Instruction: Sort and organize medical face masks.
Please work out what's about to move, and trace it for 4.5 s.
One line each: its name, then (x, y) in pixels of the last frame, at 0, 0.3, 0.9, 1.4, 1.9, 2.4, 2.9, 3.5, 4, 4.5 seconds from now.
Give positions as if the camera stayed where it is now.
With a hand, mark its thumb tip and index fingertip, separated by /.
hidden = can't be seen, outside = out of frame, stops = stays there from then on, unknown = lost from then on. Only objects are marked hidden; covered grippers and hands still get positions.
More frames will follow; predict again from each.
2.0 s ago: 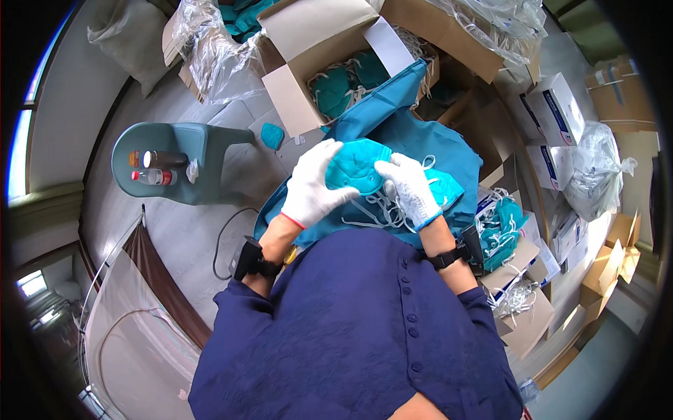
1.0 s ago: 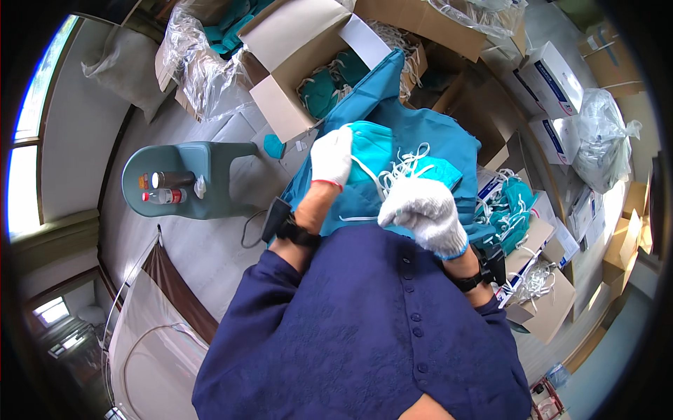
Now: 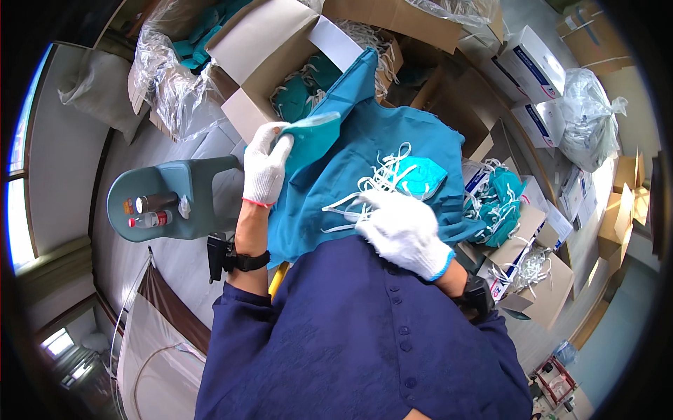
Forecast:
teal folded face mask: (312, 142) (313, 197) (368, 227) (374, 207) (360, 236) (363, 238) (366, 245) (360, 235) (299, 213) (332, 246)
teal folded face mask: (421, 176) (421, 176) (411, 155) (383, 129) (403, 144) (413, 163) (393, 179) (383, 146) (355, 160) (389, 210)
left hand: (287, 137)/(290, 129) (299, 166)/(316, 158) (399, 173)/(399, 163) (368, 150)/(364, 145) (401, 187)/(391, 154) (400, 198)/(399, 178) (377, 181)/(376, 178) (371, 167)/(372, 160) (327, 150)/(333, 141) (371, 192)/(368, 192)
right hand: (368, 227)/(372, 226) (450, 192)/(444, 162) (444, 178)/(443, 171) (376, 187)/(376, 176) (399, 176)/(397, 174) (411, 179)/(406, 187) (456, 154)/(444, 165) (384, 197)/(381, 196) (404, 191)/(408, 170) (382, 213)/(378, 198)

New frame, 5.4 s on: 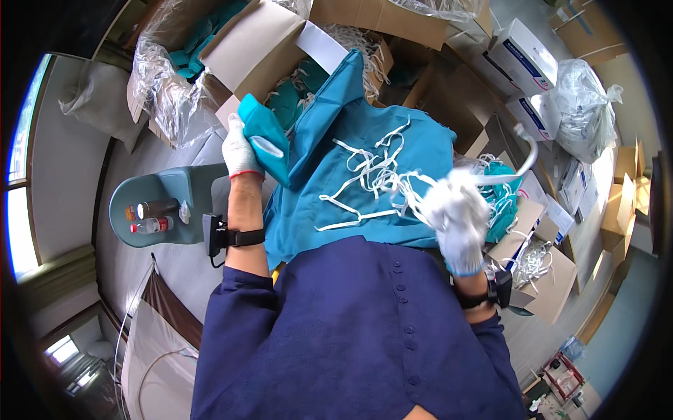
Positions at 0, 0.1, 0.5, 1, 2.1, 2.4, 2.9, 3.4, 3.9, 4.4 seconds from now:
teal folded face mask: (271, 155) (276, 166) (331, 165) (335, 154) hidden hidden hidden hidden hidden hidden
teal folded face mask: (262, 126) (270, 134) (318, 145) (329, 141) hidden hidden hidden hidden hidden hidden
bunch of loose white straps: (379, 176) (379, 176) (379, 176) (379, 176) (373, 199) (407, 191) (549, 263) (532, 264) stops
teal folded face mask: hidden hidden hidden hidden hidden hidden hidden hidden (320, 85) (310, 72)
left hand: (229, 112)/(253, 113) (245, 115)/(269, 120) (289, 128)/(314, 131) (322, 157)/(323, 151) (354, 200)/(353, 192) (353, 170)/(348, 151) (314, 126)/(309, 114) (320, 109)/(301, 84) (297, 83)/(295, 81) (263, 81)/(267, 50)
right hand: (455, 194)/(441, 184) (397, 191)/(399, 173) (328, 187)/(330, 146) (386, 174)/(381, 173) (355, 217)/(350, 202) (410, 188)/(407, 183) (564, 269)/(570, 261) (529, 241)/(540, 231) (490, 209)/(498, 198) (487, 199)/(497, 184)

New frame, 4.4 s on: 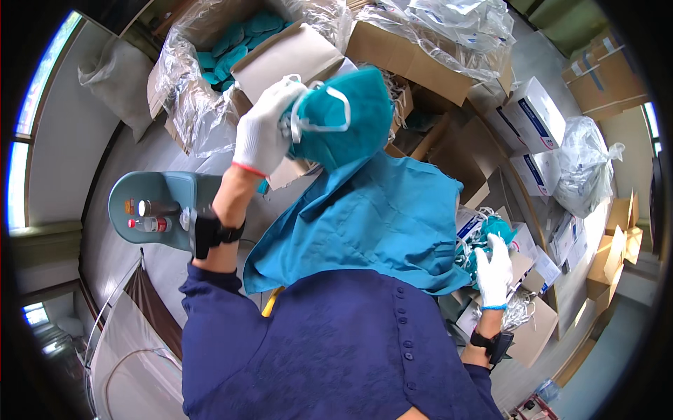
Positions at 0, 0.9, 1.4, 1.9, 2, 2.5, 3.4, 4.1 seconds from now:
teal folded face mask: (342, 118) (402, 256) (454, 208) (474, 174) (472, 172) (482, 178) hidden hidden
left hand: (295, 118)/(304, 88) (362, 270)/(390, 259) (417, 189)/(415, 177) (436, 216)/(432, 206) (442, 225)/(435, 215) (419, 237)/(412, 246) (427, 209)/(428, 240) (427, 255)/(417, 264)
right hand: (482, 249)/(492, 236) (422, 282)/(420, 248) (482, 223)/(476, 220) (500, 196)/(489, 192) (498, 193)/(486, 190) (498, 188)/(485, 194) (439, 216)/(424, 215) (429, 237)/(439, 240)

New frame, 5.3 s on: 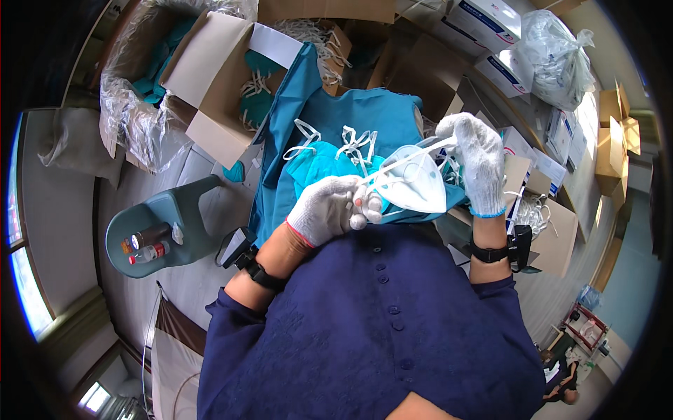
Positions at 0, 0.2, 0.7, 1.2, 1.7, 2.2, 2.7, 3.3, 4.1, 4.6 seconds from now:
teal folded face mask: (412, 181) (398, 170) (438, 197) (424, 175) (435, 175) (419, 162) (432, 162) (441, 160) (442, 139) (442, 131)
teal folded face mask: (361, 203) (361, 203) (361, 203) (384, 183) (403, 103) (389, 92) (414, 89) (390, 131) (420, 178) (442, 173)
left hand: (357, 181)/(361, 199) (330, 156)/(331, 178) (361, 204)/(356, 198) (361, 184)/(372, 177) (375, 136)/(367, 131) (404, 147)/(394, 154) (356, 159)/(352, 173) (354, 121)/(374, 145) (405, 189)/(391, 207) (377, 233)/(365, 253)
right hand: (458, 121)/(447, 139) (432, 167)/(455, 166) (517, 160)/(487, 156) (411, 198)/(414, 157) (445, 113)/(449, 134) (431, 103)/(438, 128) (444, 102)/(444, 122) (432, 125)/(437, 92) (440, 122)/(444, 144) (495, 101)/(496, 118)

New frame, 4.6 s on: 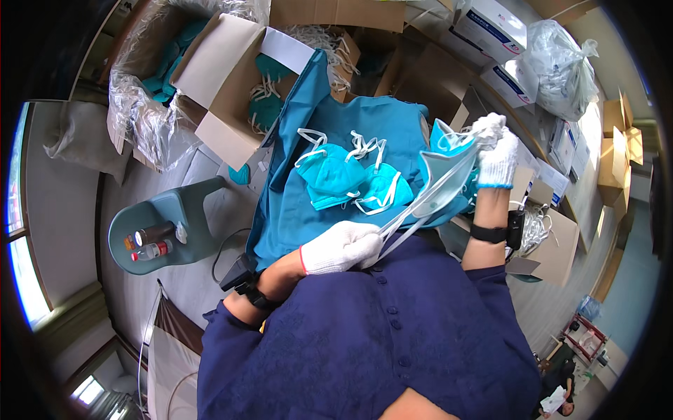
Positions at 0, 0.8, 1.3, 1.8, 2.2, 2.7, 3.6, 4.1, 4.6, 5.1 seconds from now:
teal folded face mask: (447, 140) (431, 185) (407, 180) (414, 176) (411, 180) (406, 185) (407, 167) (416, 157) (399, 183) (410, 176)
teal folded face mask: (445, 181) (405, 179) (398, 179) (414, 176) (411, 180) (405, 185) (406, 168) (415, 157) (397, 183) (408, 176)
teal folded face mask: (331, 171) (331, 171) (331, 171) (331, 171) (331, 171) (331, 171) (332, 169) (344, 142) (398, 116) (408, 103)
left hand: (381, 237)/(369, 257) (341, 182)/(356, 197) (369, 195)/(380, 193) (317, 178)/(321, 181) (310, 182)/(314, 183) (346, 161)/(353, 164) (318, 171)/(300, 156) (309, 141)/(313, 134) (315, 125)/(301, 109) (375, 134)/(369, 129)
right hand: (499, 112)/(499, 128) (424, 158)/(432, 152) (471, 138)/(433, 152) (477, 141)/(461, 157) (467, 142)/(454, 159) (461, 153)/(448, 173) (438, 161)/(434, 169) (419, 177)/(426, 140) (429, 143)/(423, 152) (441, 129)/(434, 141)

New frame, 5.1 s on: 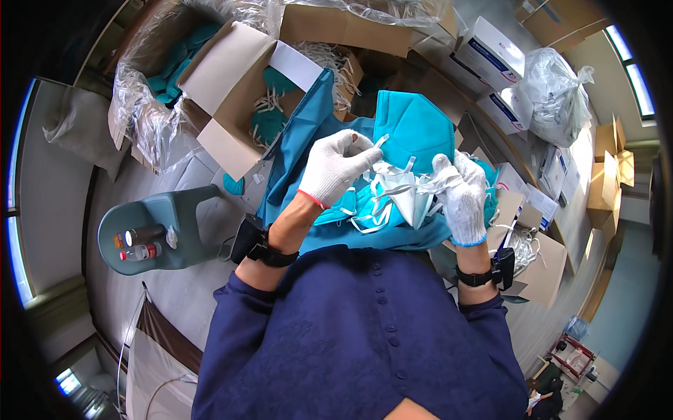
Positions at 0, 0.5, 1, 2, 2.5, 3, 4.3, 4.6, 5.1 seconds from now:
teal folded face mask: (408, 197) (409, 197) (414, 200) (417, 141) (417, 118) (391, 117) (418, 179) (429, 178) (428, 181)
teal folded face mask: (406, 197) (405, 197) (407, 192) (415, 140) (417, 120) (391, 121) (415, 179) (427, 179) (426, 181)
teal folded face mask: (414, 128) (415, 117) (384, 126) (399, 144) (413, 156) (377, 173) (406, 181) (420, 179) (421, 180)
teal folded face mask: (336, 208) (336, 208) (336, 208) (336, 208) (336, 208) (336, 208) (393, 119) (403, 114) (406, 106)
left hand: (376, 155)/(370, 149) (399, 162)/(398, 165) (343, 137)/(352, 157) (402, 194)/(397, 216) (375, 230)/(359, 257) (358, 202)/(367, 213) (359, 123)/(341, 109) (377, 144)/(362, 136) (385, 164)/(380, 170)
right hand: (440, 154)/(432, 165) (432, 141)/(426, 155) (417, 148)/(413, 148) (424, 143)/(420, 145) (440, 121)/(433, 120) (424, 130)/(419, 132) (430, 144)/(427, 139) (439, 135)/(438, 137) (437, 125)/(433, 135)

